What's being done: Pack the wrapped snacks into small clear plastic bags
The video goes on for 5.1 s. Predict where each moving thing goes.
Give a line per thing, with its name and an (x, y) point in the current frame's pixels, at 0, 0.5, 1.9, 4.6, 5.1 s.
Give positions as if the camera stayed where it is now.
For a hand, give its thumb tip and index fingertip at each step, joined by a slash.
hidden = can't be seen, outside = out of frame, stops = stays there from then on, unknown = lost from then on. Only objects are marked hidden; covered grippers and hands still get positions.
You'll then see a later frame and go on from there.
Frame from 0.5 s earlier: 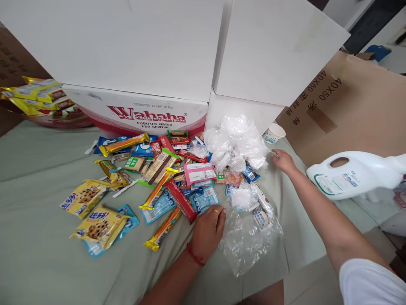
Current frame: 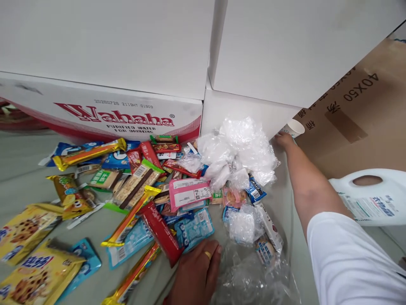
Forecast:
white paper cup with teal print: (292, 130) (298, 138) (298, 138) hidden hidden
translucent red plastic bowl: (16, 120) (16, 120) outside (291, 143) (299, 154)
clear plastic film sheet: (257, 280) (257, 280) (234, 265) hidden outside
bunch of assorted snack packets: outside outside outside (134, 170) (134, 170)
left hand: (219, 248)/(222, 252) (204, 244)/(210, 248) outside unknown
right hand: (276, 134)/(277, 134) outside/(242, 295) outside (297, 154)/(296, 146) outside

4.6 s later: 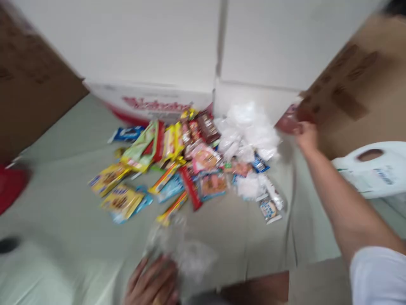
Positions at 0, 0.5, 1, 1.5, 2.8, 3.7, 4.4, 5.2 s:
clear plastic film sheet: hidden (148, 291) outside hidden outside outside outside outside
yellow and white snack packets: (173, 142) (173, 142) (173, 142) (173, 142) (173, 142) (173, 142) (173, 142) (188, 206)
right hand: (299, 131)/(299, 125) (211, 251)/(217, 224) (218, 256)/(227, 251) (246, 278)/(237, 232) (230, 218)/(233, 204) (218, 219)/(219, 213) (193, 172)/(200, 168) (196, 218)/(195, 195)

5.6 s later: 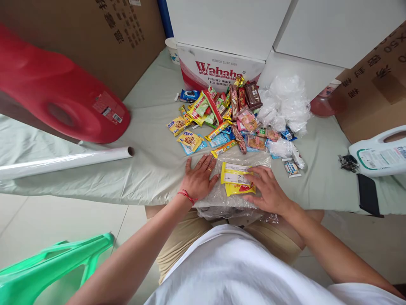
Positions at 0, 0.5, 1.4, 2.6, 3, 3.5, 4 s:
clear plastic film sheet: (235, 197) (235, 197) (235, 197) (235, 197) (241, 188) (242, 181) (241, 181)
yellow and white snack packets: (238, 179) (237, 181) (230, 175) (234, 179) stops
left hand: (217, 174)/(218, 159) (217, 174)/(218, 159) (214, 172)/(216, 157) (210, 169)/(213, 157) (204, 182)/(212, 174) (194, 181)/(208, 164) (209, 193)/(223, 179)
right hand: (242, 195)/(240, 174) (238, 195)/(236, 169) (234, 191)/(230, 165) (240, 191)/(239, 169) (257, 211)/(248, 207) (256, 177)/(251, 178) (253, 173)/(251, 177)

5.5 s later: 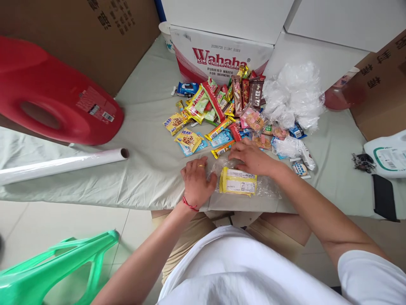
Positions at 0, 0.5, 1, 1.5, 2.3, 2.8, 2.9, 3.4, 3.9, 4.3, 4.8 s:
clear plastic film sheet: (244, 183) (244, 180) (242, 179) (244, 180) (264, 182) (263, 190) (266, 193) (263, 191) (233, 182) (242, 188) (283, 196)
yellow and white snack packets: (239, 182) (239, 182) (239, 182) (239, 182) (242, 178) (241, 182) (242, 183) (243, 183) (231, 181) (239, 187) (280, 195)
left hand: (212, 174)/(207, 159) (215, 167)/(212, 164) (213, 163)/(210, 169) (213, 169)/(210, 164) (231, 177)/(237, 179) (241, 190)/(242, 181) (242, 189)/(242, 181) (242, 190)/(243, 181) (224, 189)/(230, 183) (243, 189)/(240, 181) (275, 230)/(297, 208)
right hand: (235, 164)/(229, 161) (234, 148)/(233, 151) (256, 172)/(254, 171) (233, 155)/(230, 155) (236, 197)/(226, 191) (265, 177)/(264, 175) (270, 182)/(267, 183) (267, 187)/(268, 190) (238, 178)/(234, 176) (251, 189)/(246, 182) (291, 200)/(285, 197)

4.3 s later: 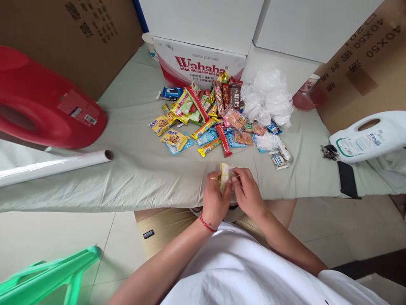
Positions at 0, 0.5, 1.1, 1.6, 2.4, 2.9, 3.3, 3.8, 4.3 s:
clear plastic film sheet: (226, 177) (260, 182) (308, 130) (305, 105) stops
yellow and white snack packets: (225, 177) (258, 182) (307, 130) (304, 105) stops
folded clear plastic film: hidden (267, 142) (267, 142) (267, 142) (267, 142) (272, 132) (224, 171) (226, 174) (228, 174)
left hand: (228, 180)/(225, 173) (258, 213)/(273, 189) (178, 176)/(175, 169) unknown
right hand: (235, 177)/(230, 172) (269, 184)/(266, 184) (315, 131)/(317, 132) (309, 98)/(307, 100) (283, 139)/(277, 134) (286, 131)/(286, 131) (226, 171)/(229, 169) (231, 183)/(235, 168) (245, 170)/(245, 171)

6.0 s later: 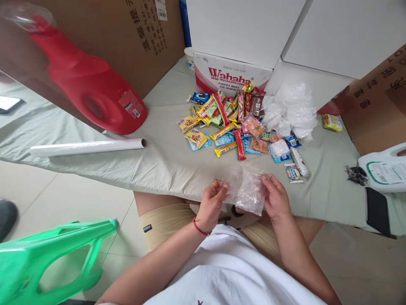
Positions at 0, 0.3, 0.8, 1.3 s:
folded clear plastic film: (246, 191) (237, 187) (239, 180) (244, 190)
left hand: (233, 185)/(229, 190) (229, 182)/(225, 187) (207, 157)/(203, 167) (220, 173)/(223, 170)
right hand: (264, 177)/(264, 178) (246, 180)/(252, 169) (270, 180)/(271, 182) (244, 167)/(244, 154)

